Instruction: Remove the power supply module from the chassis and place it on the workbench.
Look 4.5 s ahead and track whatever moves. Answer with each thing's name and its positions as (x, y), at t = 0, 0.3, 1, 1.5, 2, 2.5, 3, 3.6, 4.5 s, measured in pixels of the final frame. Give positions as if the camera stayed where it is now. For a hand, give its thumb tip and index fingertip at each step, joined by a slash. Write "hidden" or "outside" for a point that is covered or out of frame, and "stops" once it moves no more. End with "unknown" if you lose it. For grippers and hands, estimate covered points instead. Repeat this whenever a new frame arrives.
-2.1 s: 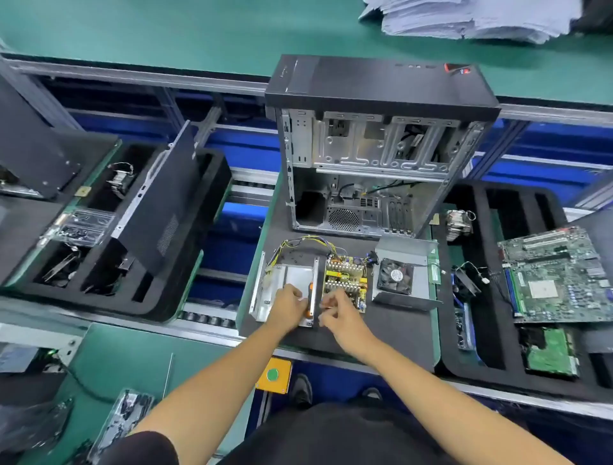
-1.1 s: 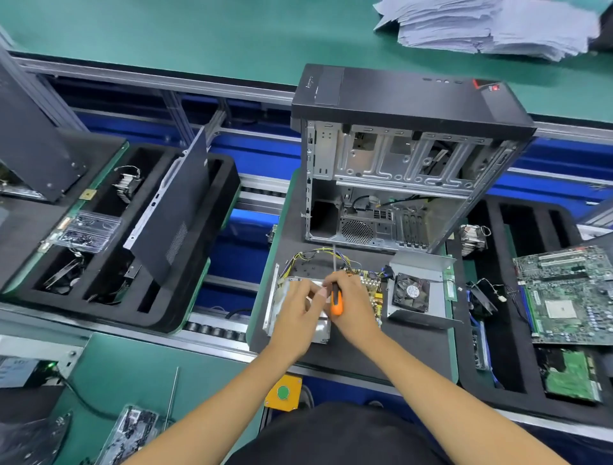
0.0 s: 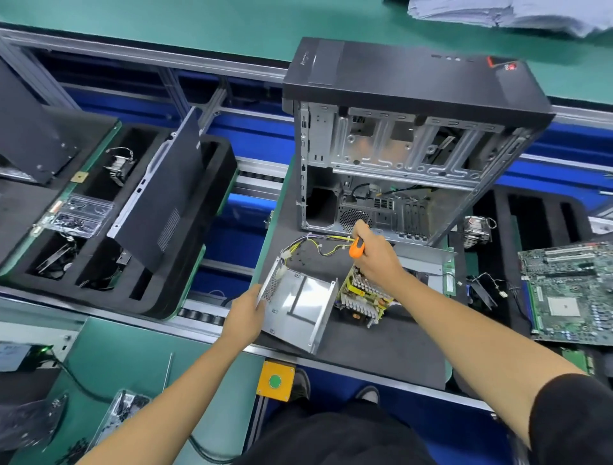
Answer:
orange and black screwdriver: (357, 247) (385, 240) (423, 215) (438, 203) (444, 202) (440, 239) (425, 270) (410, 290) (401, 279)
silver metal power supply tray: (298, 307) (298, 308) (307, 323) (328, 309) (331, 331) stops
power supply circuit board with cables: (365, 296) (374, 298) (396, 283) (403, 276) (381, 275) (349, 282) (338, 300) (335, 310) (338, 309)
left hand: (259, 300)/(266, 291) (263, 300)/(270, 292) (283, 301)/(284, 298) (324, 338)/(289, 316) (381, 307)/(342, 255) (340, 258)/(318, 255) (342, 271)/(313, 269) (341, 282)/(318, 280) (339, 289)/(318, 277)
right hand: (358, 251)/(357, 244) (375, 245)/(379, 240) (398, 218)/(416, 215) (413, 208)/(434, 204) (413, 205)/(427, 211) (419, 236)/(431, 240) (413, 267)/(413, 263) (401, 289)/(402, 288) (386, 282)/(402, 282)

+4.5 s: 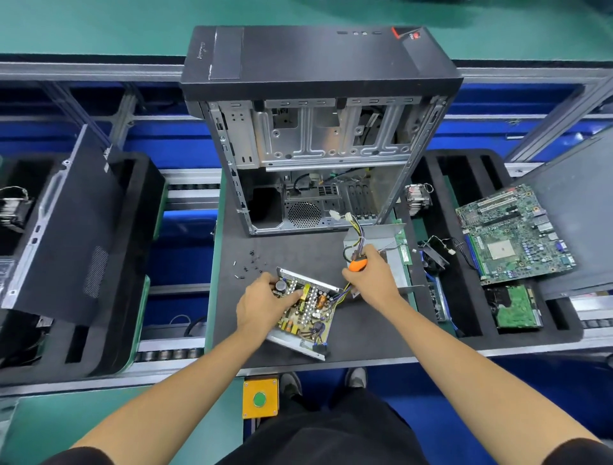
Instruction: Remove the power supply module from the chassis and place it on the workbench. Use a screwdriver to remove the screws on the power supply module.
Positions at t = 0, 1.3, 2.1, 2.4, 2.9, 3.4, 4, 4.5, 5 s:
orange and black screwdriver: (359, 264) (323, 241) (336, 244) (333, 258) (332, 260) (349, 250) (345, 240) (348, 237) (341, 246)
silver metal power supply tray: (297, 343) (319, 328) (312, 330) stops
power supply circuit board with cables: (306, 311) (312, 298) stops
left hand: (302, 289)/(278, 282) (300, 279)/(278, 285) (237, 285)/(236, 276) (241, 278)/(241, 280) (261, 272)/(258, 269) (267, 259)/(265, 260) (300, 272)/(296, 267) (300, 268)/(300, 265) (296, 274)/(298, 273)
right hand: (346, 271)/(361, 266) (324, 252)/(322, 238) (331, 247)/(336, 236) (324, 263)/(327, 243) (321, 265)/(328, 246) (331, 249)/(332, 240) (329, 239)/(328, 241) (332, 236)/(330, 240) (326, 248)/(326, 249)

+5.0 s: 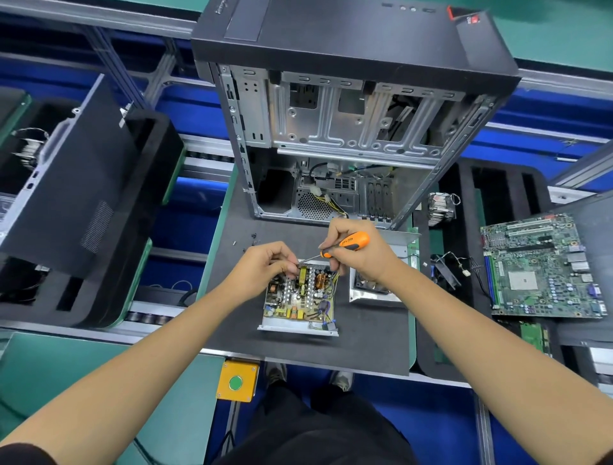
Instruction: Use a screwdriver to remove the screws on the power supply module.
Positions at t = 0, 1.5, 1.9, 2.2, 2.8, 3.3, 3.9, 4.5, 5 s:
orange and black screwdriver: (343, 247) (342, 242) (343, 261) (340, 277) (338, 287) (338, 291) stops
left hand: (292, 267)/(294, 266) (283, 266)/(279, 261) (257, 302)/(288, 312) (269, 311)/(292, 319) (272, 313)/(300, 318) stops
right hand: (326, 246)/(326, 248) (336, 244)/(339, 244) (335, 271)/(338, 270) (334, 288)/(336, 286) (332, 295)/(335, 295) (331, 300)/(337, 297) (331, 302)/(337, 299) stops

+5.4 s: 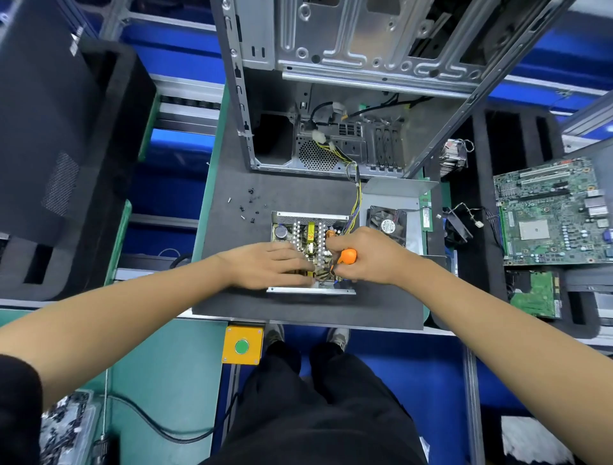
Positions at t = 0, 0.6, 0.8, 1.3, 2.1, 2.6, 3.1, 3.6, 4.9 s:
orange and black screwdriver: (346, 257) (338, 265) (339, 266) (337, 270) hidden hidden hidden hidden hidden
left hand: (291, 263)/(312, 270) (333, 281)/(324, 258) (331, 280)/(325, 266) (340, 283)/(345, 268) (318, 273)/(336, 271) (326, 282)/(321, 278) (328, 287)/(318, 282) (335, 283)/(330, 270) (314, 278)/(308, 281)
right hand: (339, 267)/(347, 262) (331, 275)/(335, 265) (335, 284)/(332, 264) (327, 271)/(321, 256) (322, 271)/(317, 258) (324, 280)/(319, 269) (323, 282)/(318, 269) (334, 281)/(322, 263) (327, 282)/(312, 284)

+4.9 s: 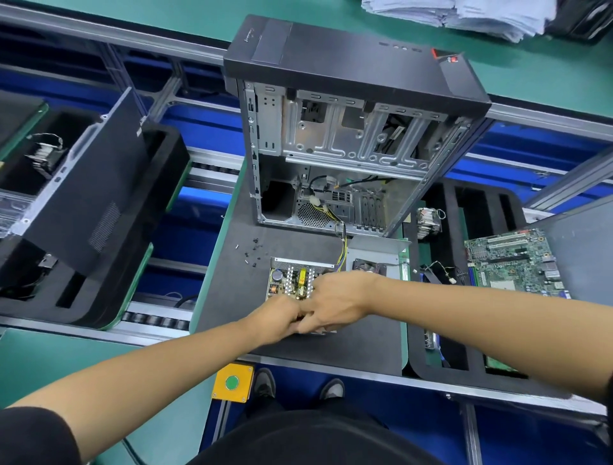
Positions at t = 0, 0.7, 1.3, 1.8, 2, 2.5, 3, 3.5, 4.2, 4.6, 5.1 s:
orange and black screwdriver: hidden hidden hidden hidden hidden hidden (299, 258) (299, 254) (271, 250) (275, 253) (278, 263)
small screw: hidden hidden hidden hidden hidden hidden hidden hidden (252, 280) (259, 285) (262, 301)
left hand: (302, 318)/(297, 320) (308, 317)/(301, 319) (316, 324)/(305, 319) (314, 318)/(305, 321) (309, 319)/(299, 328) (249, 258)/(249, 251) (246, 253)/(246, 251) (246, 245)/(244, 247) (249, 287)/(248, 283) (257, 288)/(254, 285) (263, 298)/(263, 291)
right hand: (310, 317)/(298, 319) (311, 307)/(303, 314) (302, 320)/(300, 314) (298, 314)/(299, 304) (306, 319)/(303, 305) (306, 297)/(301, 287) (302, 263)/(300, 252) (302, 255)/(303, 246) (280, 248)/(280, 240) (281, 252)/(283, 243) (282, 260)/(284, 252)

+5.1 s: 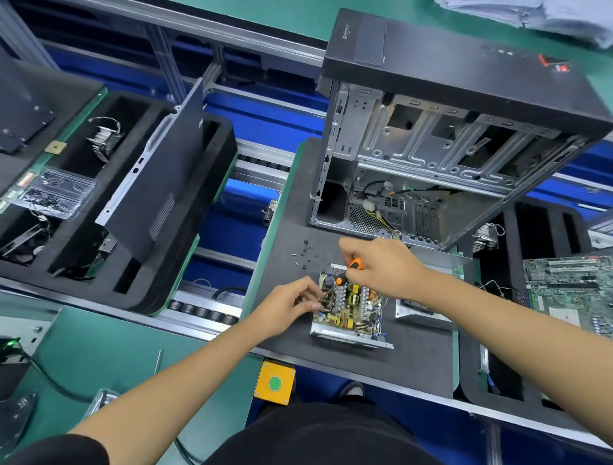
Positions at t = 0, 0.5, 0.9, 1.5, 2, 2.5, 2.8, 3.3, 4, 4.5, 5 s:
orange and black screwdriver: (347, 273) (351, 271) (356, 252) (341, 259) (339, 254) (338, 260) (346, 261) (336, 265) (334, 271) (336, 262) (333, 265)
small screw: (323, 309) hidden hidden hidden (301, 274) (304, 281) hidden hidden hidden (298, 273) (300, 280)
left hand: (319, 304)/(320, 298) (312, 304)/(316, 302) (329, 306)/(337, 305) (327, 302)/(341, 305) (300, 280)/(294, 279) (307, 288)/(303, 285) (312, 310)/(306, 310) (324, 320)/(319, 317) (324, 320)/(318, 318) (299, 277)/(295, 275) (300, 285)/(300, 284)
right hand: (351, 270)/(354, 262) (359, 269)/(360, 261) (368, 254)/(366, 254) (349, 257)/(349, 258) (350, 252)/(346, 250) (348, 256)/(344, 254) (357, 268)/(357, 260) (342, 270)/(344, 264) (338, 277)/(342, 272) (347, 260)/(344, 257) (344, 261)/(341, 258)

